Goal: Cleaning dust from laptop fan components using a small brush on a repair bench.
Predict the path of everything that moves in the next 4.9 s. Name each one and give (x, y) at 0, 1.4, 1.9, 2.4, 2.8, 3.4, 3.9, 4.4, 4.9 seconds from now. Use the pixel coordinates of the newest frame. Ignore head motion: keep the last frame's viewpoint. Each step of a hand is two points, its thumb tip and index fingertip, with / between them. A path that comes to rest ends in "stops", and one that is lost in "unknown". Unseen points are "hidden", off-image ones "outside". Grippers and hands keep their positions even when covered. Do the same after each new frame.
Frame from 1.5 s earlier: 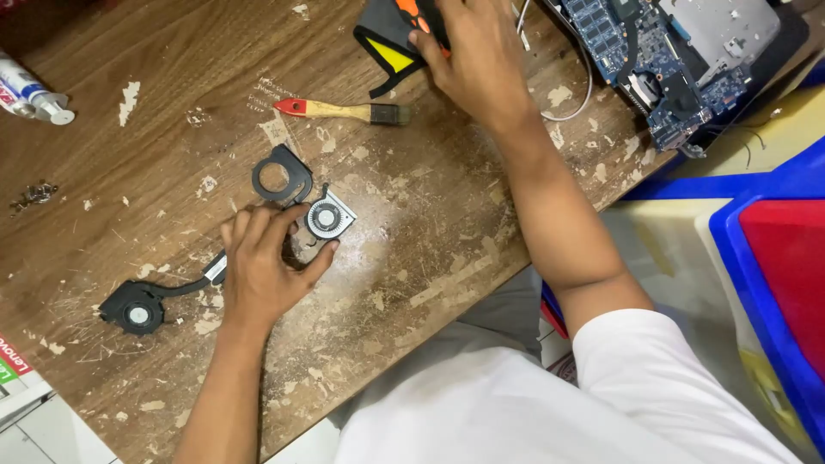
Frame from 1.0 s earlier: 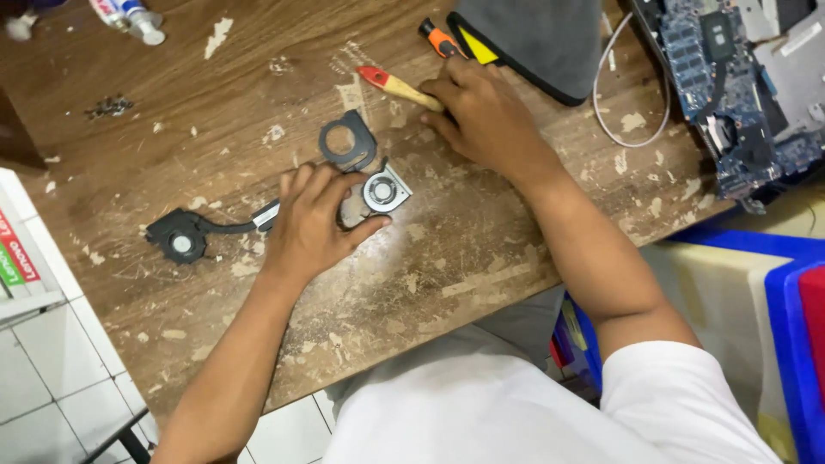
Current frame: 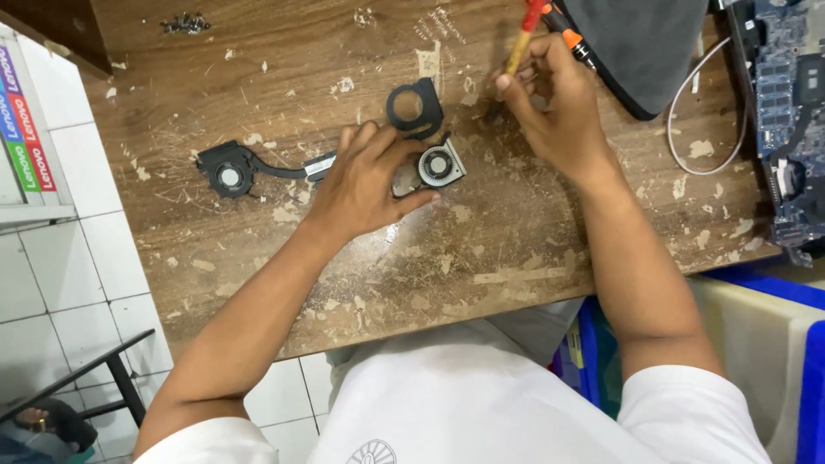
small wooden brush with red-tipped handle: (518, 52) (486, 137) (481, 141) (498, 127) (489, 130) (483, 133) (476, 160) (448, 162) (444, 162)
left hand: (438, 202)/(423, 146) (433, 194)/(417, 160) stops
right hand: (497, 78)/(507, 76) (459, 156)/(462, 154) (454, 159)/(457, 155) (462, 141)/(472, 141) (457, 139)/(466, 141) (455, 143)/(457, 141) (456, 182)/(452, 176) (427, 183)/(429, 176) (413, 169)/(432, 168)

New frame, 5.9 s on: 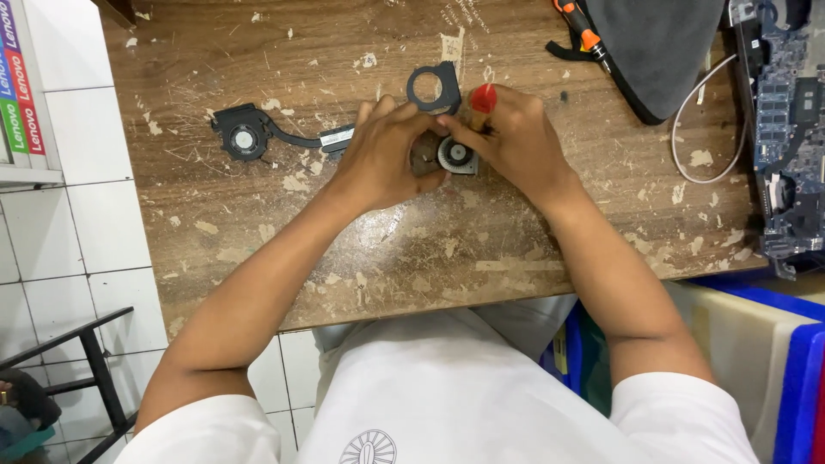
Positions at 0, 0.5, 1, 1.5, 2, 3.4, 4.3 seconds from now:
small wooden brush with red-tipped handle: (480, 116) (539, 97) (523, 109) (487, 120) (468, 144) (520, 103) (474, 151)
right hand: (439, 128)/(471, 129) (487, 103)/(499, 116) (478, 125)/(489, 113) (457, 133)/(458, 123) (447, 157)/(442, 151) (490, 138)/(495, 132) (448, 173)/(447, 164)

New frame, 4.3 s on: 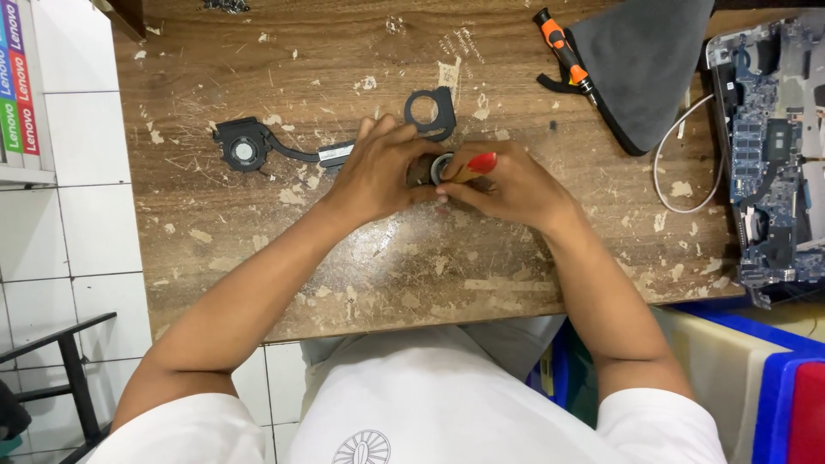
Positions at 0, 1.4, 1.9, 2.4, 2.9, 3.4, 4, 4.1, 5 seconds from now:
small wooden brush with red-tipped handle: (467, 171) (451, 144) (457, 141) (476, 150) (539, 115) (483, 150) (477, 169) (469, 166) (482, 170)
right hand: (441, 191)/(441, 183) (432, 163)/(440, 153) (439, 161)/(448, 156) (460, 172)/(470, 166) (489, 139)/(502, 141) (465, 169)/(462, 160) (453, 185)/(454, 181) (447, 179)/(449, 175) (460, 194)/(454, 185)

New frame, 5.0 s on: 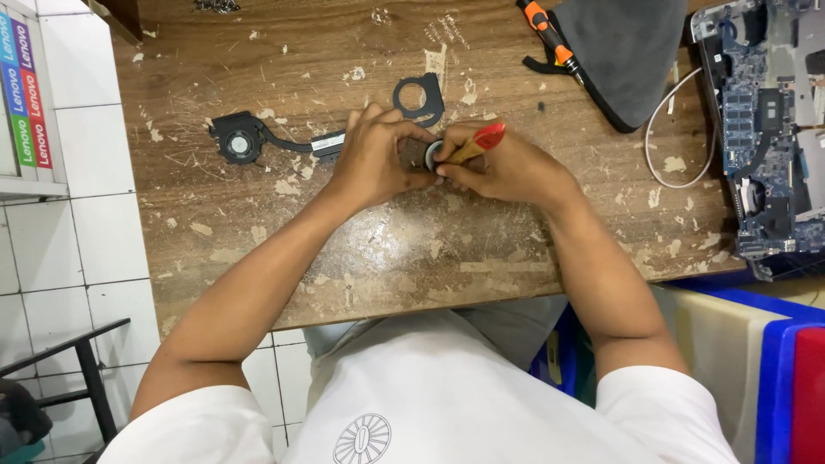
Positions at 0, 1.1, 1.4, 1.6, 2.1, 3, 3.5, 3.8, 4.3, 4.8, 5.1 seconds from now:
small wooden brush with red-tipped handle: (468, 151) (491, 130) (492, 131) (487, 124) (500, 133) (491, 116) (499, 117) (502, 104) (509, 100) (511, 102) (483, 117)
left hand: (430, 185)/(425, 148) (439, 185)/(428, 140) (438, 184)/(430, 141) (438, 185)/(429, 141) (429, 185)/(426, 149) (436, 184)/(429, 139) (437, 185)/(428, 139) (438, 184)/(429, 140) (429, 145)/(419, 152) (439, 166)/(412, 164) (438, 178)/(433, 131)
right hand: (449, 175)/(442, 167) (462, 163)/(463, 156) (468, 165)/(466, 158) (463, 148)/(462, 143) (468, 170)/(461, 162) (465, 135)/(463, 133) (464, 131)/(473, 137) (475, 113)/(479, 122) (478, 108)/(480, 112) (468, 120)/(472, 119) (452, 137)/(454, 135)

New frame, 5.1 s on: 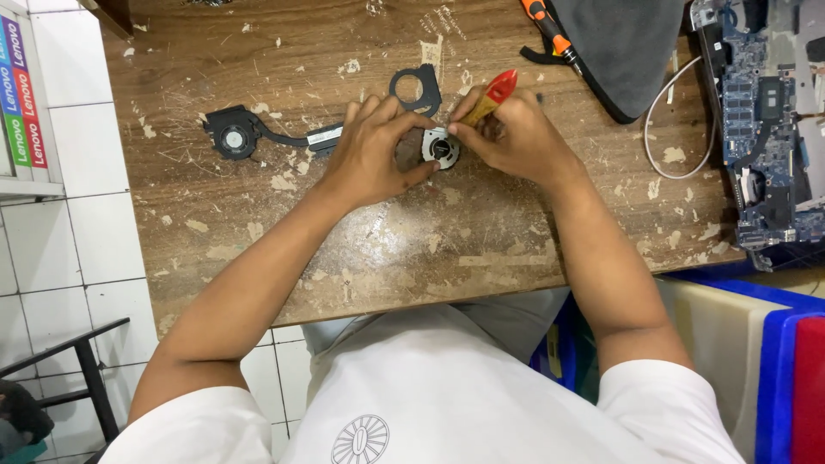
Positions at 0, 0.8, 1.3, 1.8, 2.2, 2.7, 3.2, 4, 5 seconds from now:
small wooden brush with red-tipped handle: (482, 108) (445, 148) (504, 107) (474, 124) (495, 100) (497, 93) (490, 100) stops
small silver laptop fan: (441, 148) (434, 154) (440, 146) (440, 148) (439, 148) (436, 148) (439, 154) (449, 175) (451, 171)
left hand: (437, 171)/(432, 124) (427, 171)/(422, 131) (436, 170)/(428, 122) (428, 163)/(429, 130) (412, 157)/(426, 129) (408, 156)/(436, 129) (413, 159)/(436, 136) (433, 185)/(448, 138) (429, 177)/(441, 131)
right hand: (451, 129)/(453, 127) (426, 148)/(420, 146) (481, 122)/(478, 120) (451, 143)/(453, 136) (458, 125)/(461, 117) (457, 119)/(460, 112) (451, 123)/(456, 120) (452, 127)/(456, 121) (453, 117)/(459, 117)

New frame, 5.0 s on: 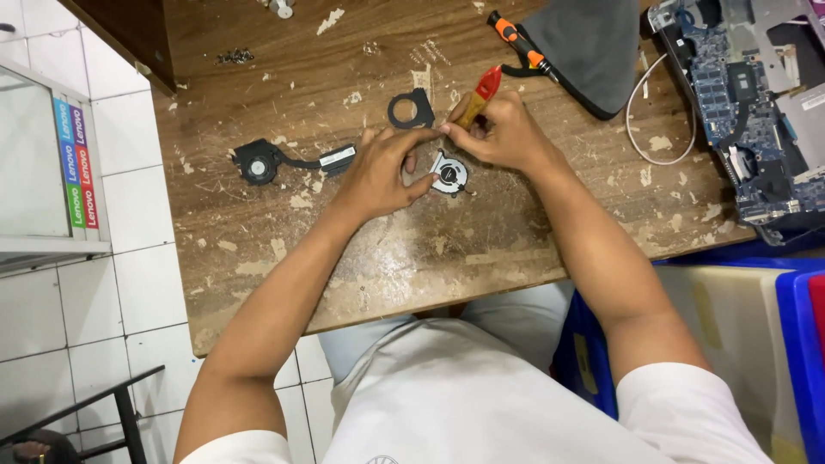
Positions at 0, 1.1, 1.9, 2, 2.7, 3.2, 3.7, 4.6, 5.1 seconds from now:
small wooden brush with red-tipped handle: (473, 108) (478, 106) (452, 127) (447, 127) (466, 141) (477, 117) (472, 107) (481, 121) (480, 125)
small silver laptop fan: (449, 174) (437, 164) (442, 161) stops
left hand: (430, 182)/(435, 139) (414, 187)/(434, 146) (430, 193)/(426, 144) stops
right hand: (446, 127)/(451, 127) (445, 124)/(447, 120) (420, 141)/(430, 133) (417, 143)/(432, 135) (450, 162)/(456, 165) (455, 132)/(460, 131) (445, 121)/(458, 121) (457, 142)/(463, 144) (464, 142)/(483, 145)

